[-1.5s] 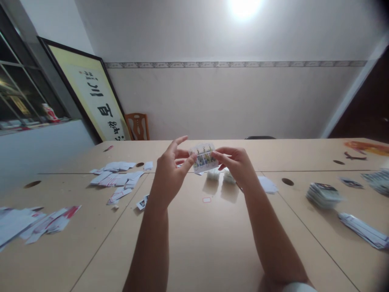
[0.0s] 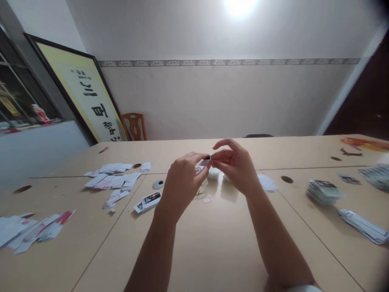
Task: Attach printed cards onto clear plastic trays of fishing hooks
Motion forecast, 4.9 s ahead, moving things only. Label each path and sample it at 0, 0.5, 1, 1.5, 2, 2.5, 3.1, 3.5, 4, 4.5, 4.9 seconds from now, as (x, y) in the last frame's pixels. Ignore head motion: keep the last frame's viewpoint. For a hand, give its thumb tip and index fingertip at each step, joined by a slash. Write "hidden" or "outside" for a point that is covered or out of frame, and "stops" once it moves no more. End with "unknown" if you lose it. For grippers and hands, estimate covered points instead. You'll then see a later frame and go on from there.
left hand: (210, 163)/(212, 159) (206, 159)/(211, 159) (209, 162)/(209, 163) (206, 163)/(209, 165) (207, 164)/(210, 167) (208, 166)/(212, 170) (206, 163)/(209, 168) (209, 163)/(212, 164) (206, 162)/(208, 164) (203, 161)/(205, 162) (202, 161)/(203, 162)
right hand: (210, 162)/(215, 152) (208, 161)/(216, 154) (208, 160)/(215, 158) (210, 162)/(208, 162) (212, 163)/(209, 166) (213, 164)/(211, 167) (214, 163)/(212, 166) (214, 162)/(211, 165) (215, 162)/(211, 165) (219, 162)/(217, 160) (222, 165)/(215, 161)

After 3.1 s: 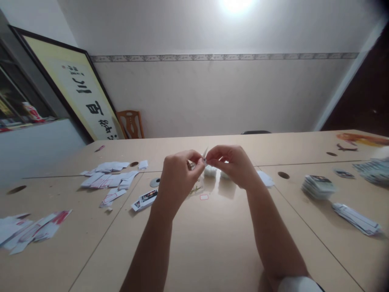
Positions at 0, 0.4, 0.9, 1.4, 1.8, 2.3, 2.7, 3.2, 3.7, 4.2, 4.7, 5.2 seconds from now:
clear plastic tray of fishing hooks: (196, 187) (196, 187) (196, 186) (195, 184) (194, 184) (191, 186) (193, 189) (190, 186) (187, 186) (192, 189) (187, 182) (185, 181)
black printed sticker card: (204, 156) (205, 159) (204, 153) (203, 153) (204, 156) (203, 157) (207, 161) (204, 156) (207, 154) (207, 155) (199, 153) (197, 152)
white sticker backing paper: (204, 161) (205, 162) (205, 158) (206, 159) (207, 161) (206, 162) (211, 166) (209, 165) (210, 162) (211, 161) (206, 166) (207, 166)
left hand: (201, 161)/(203, 166) (204, 161)/(207, 162) (200, 160)/(203, 162) (197, 159)/(199, 160) (196, 159)/(197, 160) (194, 158)/(195, 159) (198, 162)/(201, 164) (196, 155)/(196, 157) (200, 157)/(194, 160) (205, 162)/(203, 162) (194, 156)/(189, 161) (191, 155)/(187, 158)
right hand: (209, 161)/(207, 164) (209, 160)/(206, 163) (210, 160)/(206, 163) (214, 160)/(212, 158) (217, 163)/(210, 159) (215, 165)/(210, 164) (211, 161)/(213, 163) (217, 160)/(217, 164) (217, 159)/(218, 162) (215, 159)/(217, 163) (216, 164)/(219, 169) (219, 165)/(223, 170)

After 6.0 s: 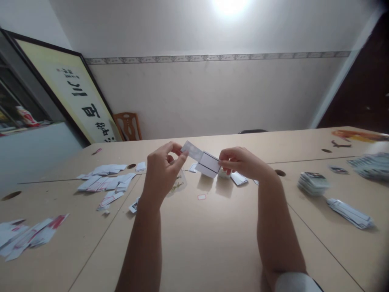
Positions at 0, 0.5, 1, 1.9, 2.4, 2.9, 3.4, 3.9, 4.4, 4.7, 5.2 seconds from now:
clear plastic tray of fishing hooks: (177, 183) (176, 184) (167, 184) (172, 185) (186, 183) (188, 180) (188, 180) (189, 180) (188, 177) (191, 166) (200, 161)
black printed sticker card: (192, 151) (193, 151) (177, 147) (185, 150) (193, 150) (199, 150) (200, 150) (213, 141) (203, 129) (212, 127) (219, 126)
white sticker backing paper: (208, 165) (211, 164) (233, 148) (239, 176) (242, 179) stops
left hand: (187, 154)/(183, 158) (189, 154)/(184, 158) (176, 150)/(175, 153) (185, 153)/(184, 154) (195, 153)/(192, 156) (195, 153)/(190, 153) (198, 158)/(194, 154) (203, 160)/(197, 153) (196, 152)/(192, 149) (189, 146)/(189, 150) (194, 160)/(188, 159)
right hand: (219, 164)/(224, 170) (222, 164)/(228, 170) (243, 152)/(245, 157) (242, 175)/(246, 175) (218, 158)/(219, 163) (205, 139)/(200, 156) (202, 147)/(201, 152) (214, 139)/(212, 139) (188, 177)/(210, 132) (197, 165)/(215, 129) (206, 152)/(225, 126)

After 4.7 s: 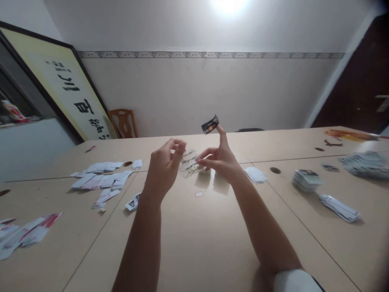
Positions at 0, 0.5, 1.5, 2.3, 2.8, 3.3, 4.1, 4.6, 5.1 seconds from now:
clear plastic tray of fishing hooks: (190, 163) (198, 158) (199, 152) (195, 152) (199, 151) (192, 152) (196, 150) (194, 152) (195, 154)
black printed sticker card: (210, 124) (218, 124) (215, 130) (211, 140) (211, 140) (209, 135) (216, 136) (212, 137) (217, 141)
left hand: (187, 143)/(187, 147) (192, 158)/(187, 156) (199, 152)/(201, 152) (191, 156)/(194, 157) (195, 155)/(195, 157) (187, 150)/(191, 147) (182, 150)/(180, 151) (201, 156)/(192, 153) (197, 156)/(192, 153)
right hand: (196, 162)/(213, 126) (204, 149)/(224, 124) (198, 148)/(216, 131) (198, 146)/(211, 140) (197, 147)/(212, 140) (200, 147)/(210, 134) (212, 145)/(215, 138) (205, 148)/(211, 139) (199, 148)/(216, 140)

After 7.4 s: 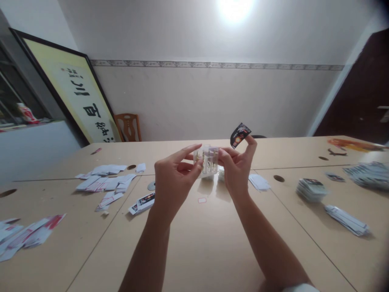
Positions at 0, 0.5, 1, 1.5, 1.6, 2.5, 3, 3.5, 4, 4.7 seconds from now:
clear plastic tray of fishing hooks: (207, 161) (208, 163) (206, 161) (205, 161) (205, 160) (185, 150) (195, 154) (205, 161) (206, 161) (208, 155)
black printed sticker card: (240, 135) (243, 135) (241, 132) (239, 130) (239, 131) (215, 138) (221, 144) (238, 145) (230, 148) (220, 161)
left hand: (203, 162)/(201, 145) (205, 164)/(204, 146) (204, 163)/(202, 145) (203, 162)/(200, 144) (202, 162)/(199, 144) (183, 152)/(175, 135) (194, 153)/(188, 142) (206, 159)/(200, 150) (205, 158)/(199, 146) (212, 162)/(209, 162)
right hand: (220, 150)/(239, 136) (220, 152)/(241, 134) (220, 150)/(241, 132) (220, 148)/(238, 130) (221, 146)/(239, 130) (206, 164)/(218, 137) (220, 142)/(222, 143) (236, 143)/(240, 144) (227, 148)/(228, 146) (212, 161)/(214, 167)

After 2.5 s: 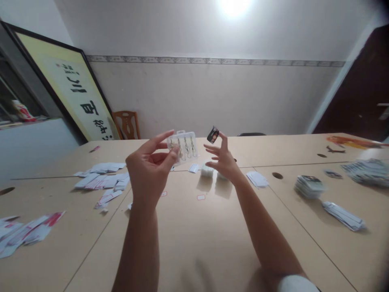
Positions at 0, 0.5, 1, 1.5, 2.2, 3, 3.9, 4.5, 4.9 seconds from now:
clear plastic tray of fishing hooks: (183, 147) (192, 151) (203, 158) (204, 158) (206, 152) (212, 161) (218, 161) (220, 163) (221, 165)
black printed sticker card: (213, 135) (219, 141) (236, 141) (228, 145) (218, 158) (223, 150) (227, 155) (224, 158) (225, 159)
left hand: (180, 149)/(173, 132) (192, 151)/(185, 139) (204, 156)/(198, 147) (203, 155)/(197, 143) (210, 159)/(207, 159) (214, 156)/(209, 148) (219, 155)/(213, 142) (213, 152)/(212, 148) (211, 153)/(211, 152)
right hand: (204, 161)/(217, 134) (218, 139)/(220, 140) (234, 139)/(238, 141) (225, 145)/(226, 143) (209, 158)/(212, 164) (220, 148)/(224, 150) (224, 152)/(226, 153) (223, 154)/(223, 158) (223, 154)/(223, 158)

